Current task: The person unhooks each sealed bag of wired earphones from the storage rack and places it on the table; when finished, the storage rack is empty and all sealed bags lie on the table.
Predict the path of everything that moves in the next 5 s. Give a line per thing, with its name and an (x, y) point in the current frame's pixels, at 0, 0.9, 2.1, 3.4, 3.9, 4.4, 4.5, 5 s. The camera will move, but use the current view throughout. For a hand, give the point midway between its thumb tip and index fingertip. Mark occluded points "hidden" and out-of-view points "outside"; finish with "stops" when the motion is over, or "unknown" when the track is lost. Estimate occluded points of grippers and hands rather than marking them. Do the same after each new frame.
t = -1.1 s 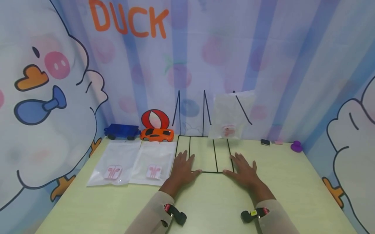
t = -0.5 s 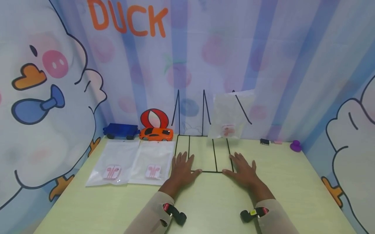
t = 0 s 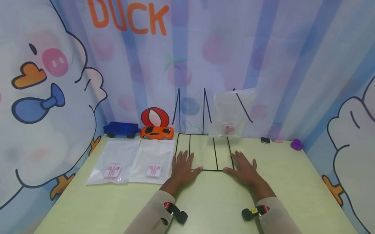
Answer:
white sealed bag with pink earphones: (231, 114) (231, 114) (234, 116) (242, 123) (244, 127) (247, 130) stops
right hand: (225, 157) (233, 139) (230, 134) (251, 137) (253, 141) (256, 143) stops

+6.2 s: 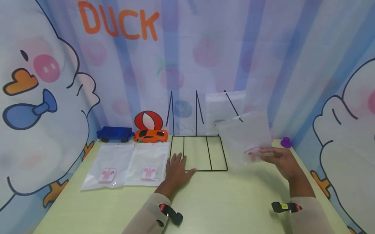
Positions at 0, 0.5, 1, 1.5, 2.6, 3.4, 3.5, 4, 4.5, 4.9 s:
white sealed bag with pink earphones: (245, 138) (248, 142) (250, 147) (249, 153) (251, 159) (249, 163) (249, 163) (247, 164) (247, 164) (243, 163)
right hand: (255, 152) (255, 155) (257, 160) (260, 164) (257, 167) (254, 169) (254, 169) (253, 169) (253, 170) (255, 167)

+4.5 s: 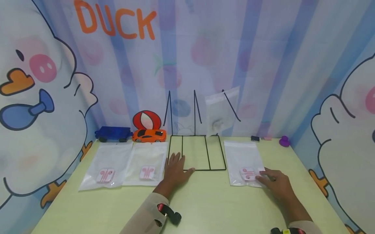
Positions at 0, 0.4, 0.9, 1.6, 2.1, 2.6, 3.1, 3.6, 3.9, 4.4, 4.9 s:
right hand: (252, 169) (254, 166) (249, 155) (234, 139) (229, 129) (226, 123) (225, 120) (225, 121) (223, 125) (221, 129) (218, 131)

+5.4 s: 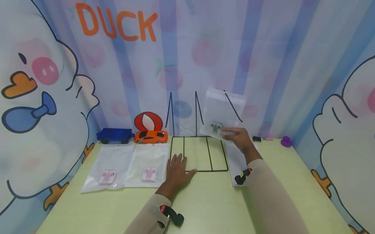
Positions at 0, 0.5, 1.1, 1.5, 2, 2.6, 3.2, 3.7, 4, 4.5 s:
white sealed bag with black earphones: (222, 116) (225, 118) (229, 122) (232, 122) (237, 127) (240, 131) (242, 134) (244, 138) (246, 140) (249, 145)
right hand: (219, 132) (224, 133) (230, 136) (234, 137) (241, 141) (245, 144) (248, 148) (249, 152) (250, 154) (254, 158)

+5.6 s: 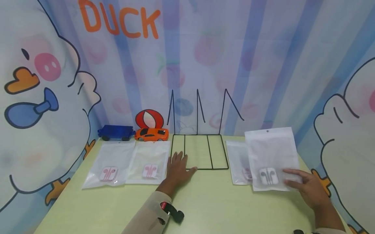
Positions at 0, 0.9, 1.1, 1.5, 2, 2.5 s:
white sealed bag with black earphones: (273, 160) (284, 164) (283, 166) (283, 168) stops
right hand: (275, 171) (287, 167) (288, 168) (290, 169) (291, 173) unknown

